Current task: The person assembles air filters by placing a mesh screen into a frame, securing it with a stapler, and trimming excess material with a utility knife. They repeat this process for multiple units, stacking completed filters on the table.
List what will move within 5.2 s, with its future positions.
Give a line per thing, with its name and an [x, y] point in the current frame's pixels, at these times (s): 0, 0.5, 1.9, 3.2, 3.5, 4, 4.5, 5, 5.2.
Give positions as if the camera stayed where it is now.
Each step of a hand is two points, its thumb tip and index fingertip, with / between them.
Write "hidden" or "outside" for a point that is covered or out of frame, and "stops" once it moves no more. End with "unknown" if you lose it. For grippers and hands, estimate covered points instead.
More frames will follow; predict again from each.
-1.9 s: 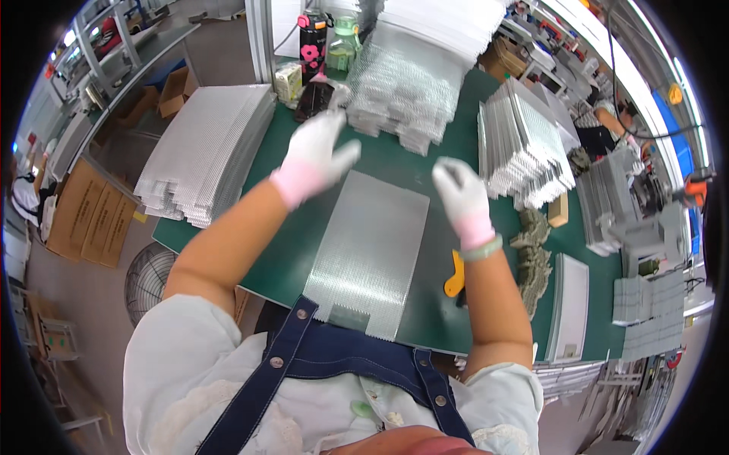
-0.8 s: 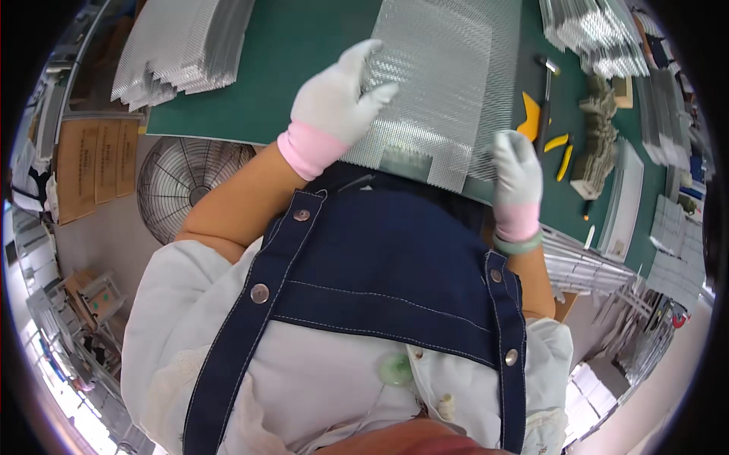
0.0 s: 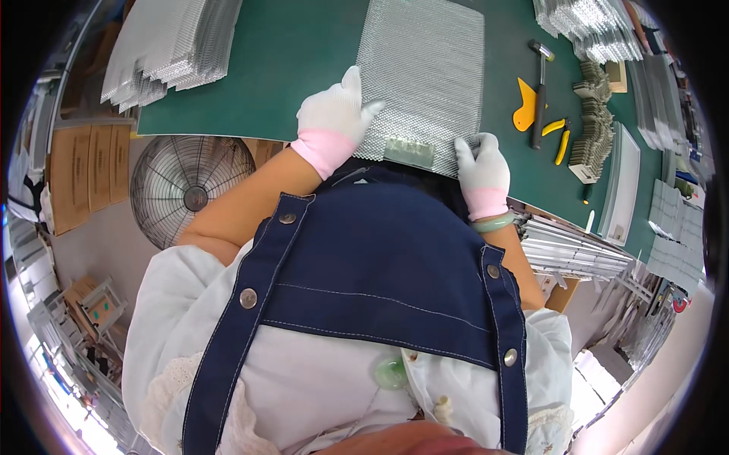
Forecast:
notched metal mesh sheet: hidden hidden hidden hidden hidden hidden [470, 40] [421, 79] [423, 78]
left hand: [385, 104]/[350, 70] [374, 104]/[342, 71] [388, 121]/[379, 72] [383, 116]/[368, 78] [378, 106]/[374, 67] [471, 26]/outside [406, 60]/[361, 18] [384, 99]/[346, 71] [382, 99]/[345, 78]
right hand: [458, 140]/[477, 141] [456, 139]/[475, 141] outside/[606, 2] unknown

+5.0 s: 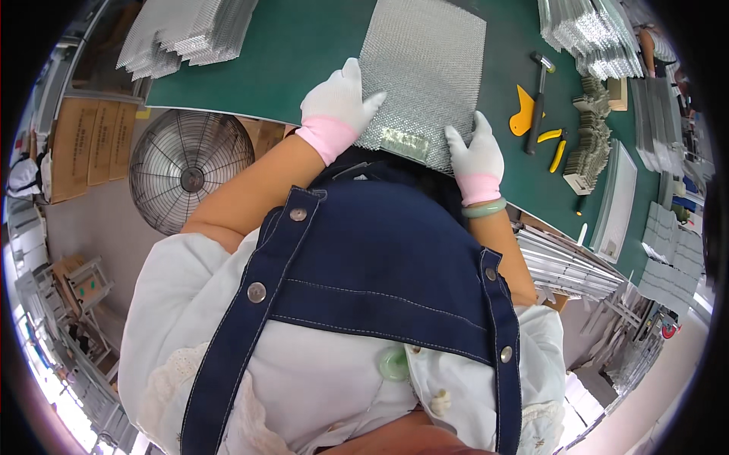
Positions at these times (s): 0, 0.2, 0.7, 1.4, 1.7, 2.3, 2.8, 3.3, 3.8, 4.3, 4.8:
notched metal mesh sheet: [421, 80] [423, 78] [421, 84] [422, 68] [421, 69] [421, 61] [435, 91] [431, 96] [427, 99] [423, 105] [423, 112]
gray plastic latch: hidden hidden hidden hidden hidden [580, 179] [582, 184] [552, 190] [514, 178] [409, 228] [397, 189]
left hand: [383, 94]/[350, 66] [382, 95]/[348, 73] [378, 96]/[346, 79] [377, 70]/[350, 65] [376, 68]/[348, 64] [376, 88]/[346, 53] [380, 113]/[398, 74] [354, 142]/[344, 150] [382, 133]/[384, 140] [377, 137]/[386, 143] [384, 146]/[393, 148]
right hand: [449, 128]/[481, 112] [451, 128]/[483, 115] [453, 122]/[477, 115] [456, 112]/[480, 99] [453, 107]/[484, 95] [447, 113]/[473, 109] [584, 183]/[589, 186] [547, 186]/[569, 196] [517, 178]/[542, 190] [420, 234]/[422, 214] [410, 187]/[405, 179]

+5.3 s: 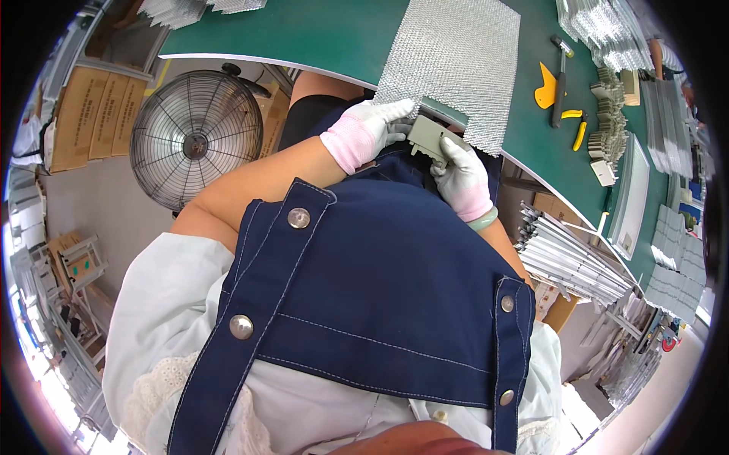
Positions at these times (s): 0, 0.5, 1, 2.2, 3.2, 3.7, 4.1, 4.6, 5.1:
notched metal mesh sheet: [451, 67] [452, 63] [463, 53] [455, 61] [471, 64] [472, 68] [470, 68] [466, 68] [476, 55]
gray plastic latch: [433, 139] [429, 133] [430, 122] [427, 128] [442, 124] [451, 124] [468, 131] [469, 126] [460, 148]
left hand: [407, 101]/[416, 108] [408, 102]/[421, 108] [403, 108]/[411, 118] [412, 115]/[414, 122] [423, 112]/[428, 126] [458, 94]/[486, 72] [464, 106]/[484, 76] [481, 111]/[502, 81] [477, 130]/[499, 104]
right hand: [448, 139]/[438, 128] [443, 132]/[436, 125] [462, 125]/[442, 121] [467, 138]/[456, 127] [469, 142]/[458, 135] [453, 125]/[428, 132] [472, 131]/[452, 141] [472, 129]/[455, 138] [463, 150]/[443, 158]

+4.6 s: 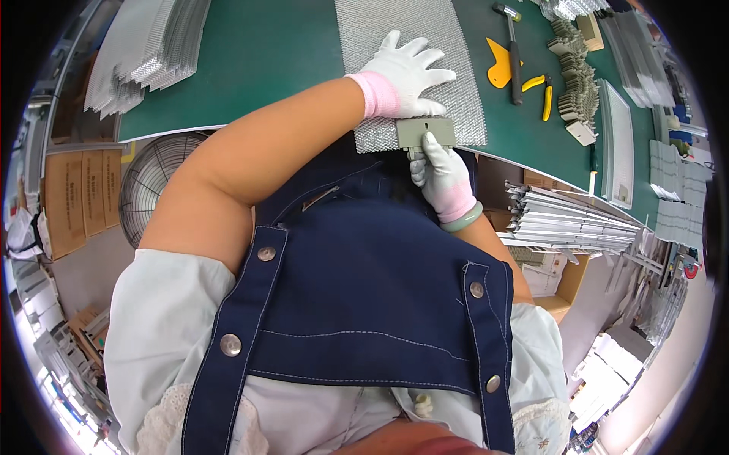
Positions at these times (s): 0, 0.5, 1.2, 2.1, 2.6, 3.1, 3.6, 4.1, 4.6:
gray plastic latch: [425, 133] [421, 158] [422, 153] [423, 156] [430, 118] stops
folding aluminum frame strip: hidden hidden hidden hidden [527, 247] [526, 222] [434, 252] [411, 163] [389, 198]
left hand: [437, 110]/[450, 71] [436, 131]/[453, 97] [421, 128]/[440, 92] [421, 125]/[442, 98] [399, 150]/[447, 134] [482, 247]/[514, 181] outside/[301, 12] [354, 108]/[346, 93] [337, 143]/[330, 150]
right hand: [430, 132]/[416, 145] [426, 157]/[409, 168] [431, 148]/[410, 161] [431, 152]/[410, 157] [519, 234]/[518, 244] [536, 225]/[518, 216] [594, 241]/[609, 216] [472, 130]/[485, 119] [458, 160]/[468, 145]

